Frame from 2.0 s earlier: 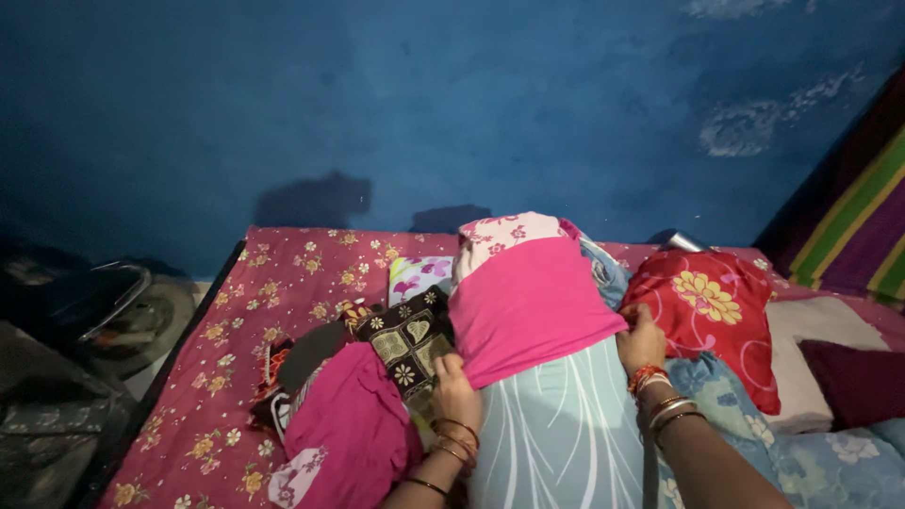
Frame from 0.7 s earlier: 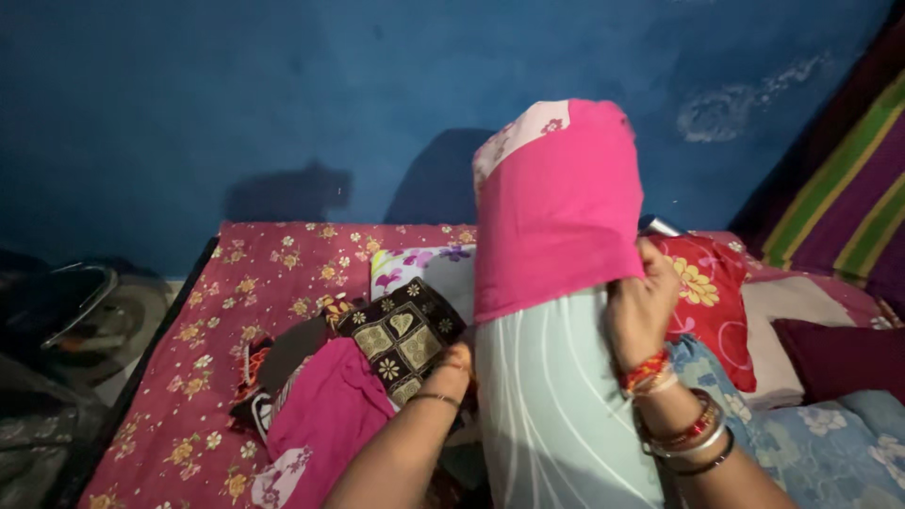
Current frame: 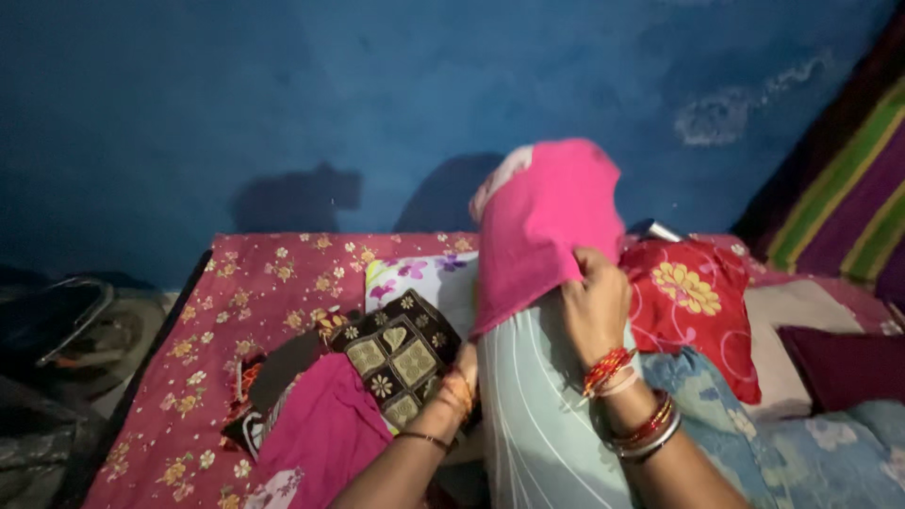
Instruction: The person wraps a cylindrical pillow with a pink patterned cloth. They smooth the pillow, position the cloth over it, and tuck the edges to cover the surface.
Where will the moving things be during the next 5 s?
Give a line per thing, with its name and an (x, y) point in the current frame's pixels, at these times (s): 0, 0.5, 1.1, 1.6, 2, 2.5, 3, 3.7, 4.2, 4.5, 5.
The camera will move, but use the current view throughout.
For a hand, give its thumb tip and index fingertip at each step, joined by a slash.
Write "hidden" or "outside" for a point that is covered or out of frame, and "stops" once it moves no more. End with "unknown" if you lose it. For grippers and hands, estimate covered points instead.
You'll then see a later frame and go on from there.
light blue bolster pillow with white lines: (552, 389) (583, 377) (585, 375) (586, 380) (592, 423) (583, 414) (574, 401) (592, 425) (591, 423) (590, 442) (589, 430)
pink pillow cover with floral panel: (544, 226) (583, 222) (580, 221) (575, 229) (568, 263) (540, 255) (540, 252) (554, 267) (557, 259) (560, 275) (546, 277)
left hand: (481, 337)/(491, 343) (577, 281)/(567, 269) (524, 274)/(525, 259) (557, 288)/(553, 271) (560, 362)/(552, 355) (527, 343)/(521, 329) (479, 330)/(480, 324) (508, 349)/(500, 340) (572, 341)/(564, 330) (575, 389)/(567, 376) (560, 385)/(552, 373)
right hand: (566, 264)/(565, 260) (601, 271)/(606, 258) (571, 277)/(584, 263) (593, 267)/(596, 275) (599, 360)/(621, 359) (592, 316)/(592, 290) (613, 306)/(605, 304) (626, 338)/(635, 324) (608, 339)/(608, 320) (616, 383)/(623, 377) (624, 316)/(623, 305)

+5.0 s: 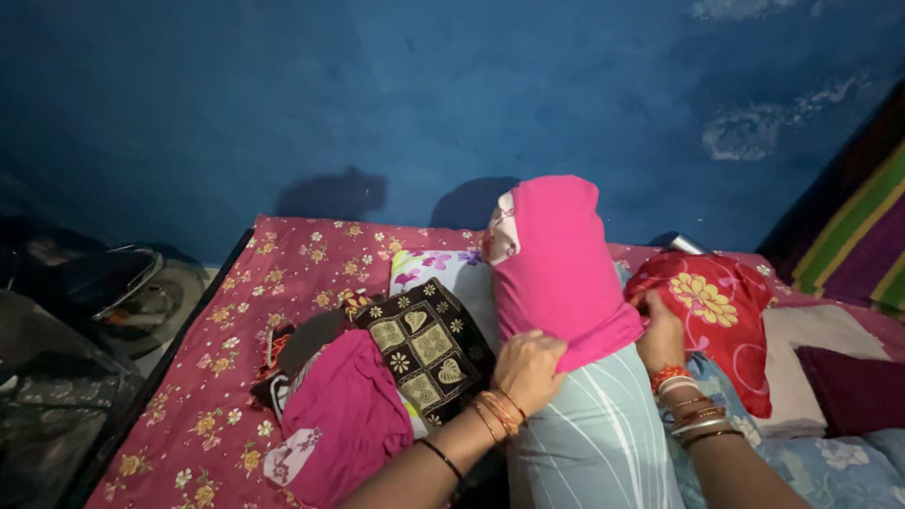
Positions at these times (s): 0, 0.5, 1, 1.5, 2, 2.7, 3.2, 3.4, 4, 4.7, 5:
light blue bolster pillow with white lines: (587, 417) (569, 398) (586, 377) (586, 386) (597, 410) (566, 384) (577, 384) (586, 390) (580, 444) (582, 400) (576, 397)
pink pillow cover with floral panel: (557, 269) (579, 264) (585, 242) (585, 258) (572, 275) (560, 238) (574, 251) (582, 255) (582, 283) (556, 271) (546, 272)
left hand: (561, 368)/(555, 356) (536, 320)/(515, 312) (569, 313)/(560, 305) (541, 325)/(542, 322) (541, 368)/(537, 367) (479, 342)/(494, 351) (560, 314)/(562, 297) (583, 311)/(581, 310) (566, 401)/(563, 387) (537, 362)/(537, 342) (520, 364)/(517, 344)
right hand: (631, 314)/(632, 304) (628, 361)/(623, 359) (608, 297)/(613, 274) (614, 335)/(618, 317) (642, 343)/(657, 330) (626, 284)/(621, 270) (615, 322)/(622, 299) (619, 316)/(623, 301) (603, 400)/(609, 384) (638, 343)/(638, 326) (631, 328)/(633, 324)

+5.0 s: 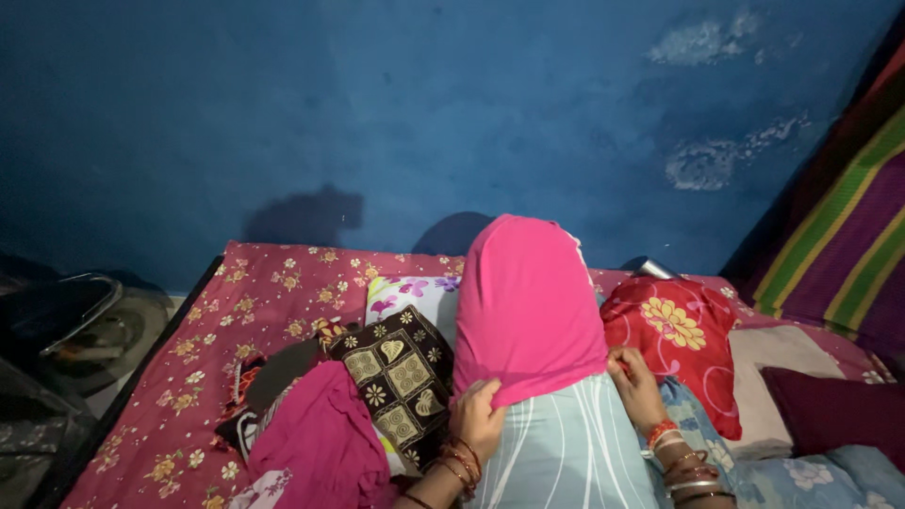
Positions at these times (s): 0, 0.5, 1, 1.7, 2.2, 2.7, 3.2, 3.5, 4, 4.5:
light blue bolster pillow with white lines: (559, 436) (547, 428) (553, 422) (543, 406) (551, 408) (577, 469) (567, 463) (563, 459) (570, 454) (589, 476)
pink pillow cover with floral panel: (526, 307) (520, 299) (524, 262) (501, 256) (512, 262) (553, 299) (543, 302) (541, 285) (553, 290) (565, 312)
left hand: (502, 403)/(498, 382) (499, 383)/(486, 375) (490, 377)/(483, 369) (480, 326)/(471, 311) (521, 321)/(510, 318) (584, 422)/(549, 409) (538, 405)/(532, 387) (541, 361)/(531, 354) (548, 354)/(547, 330) (565, 420)/(561, 400)
right hand: (611, 362)/(612, 358) (590, 329)/(596, 345) (509, 329)/(554, 326) (525, 316)/(538, 298) (549, 319)/(560, 313) (603, 418)/(625, 426) (592, 396)/(612, 378) (556, 378)/(564, 341) (586, 385)/(588, 361) (633, 387)/(638, 373)

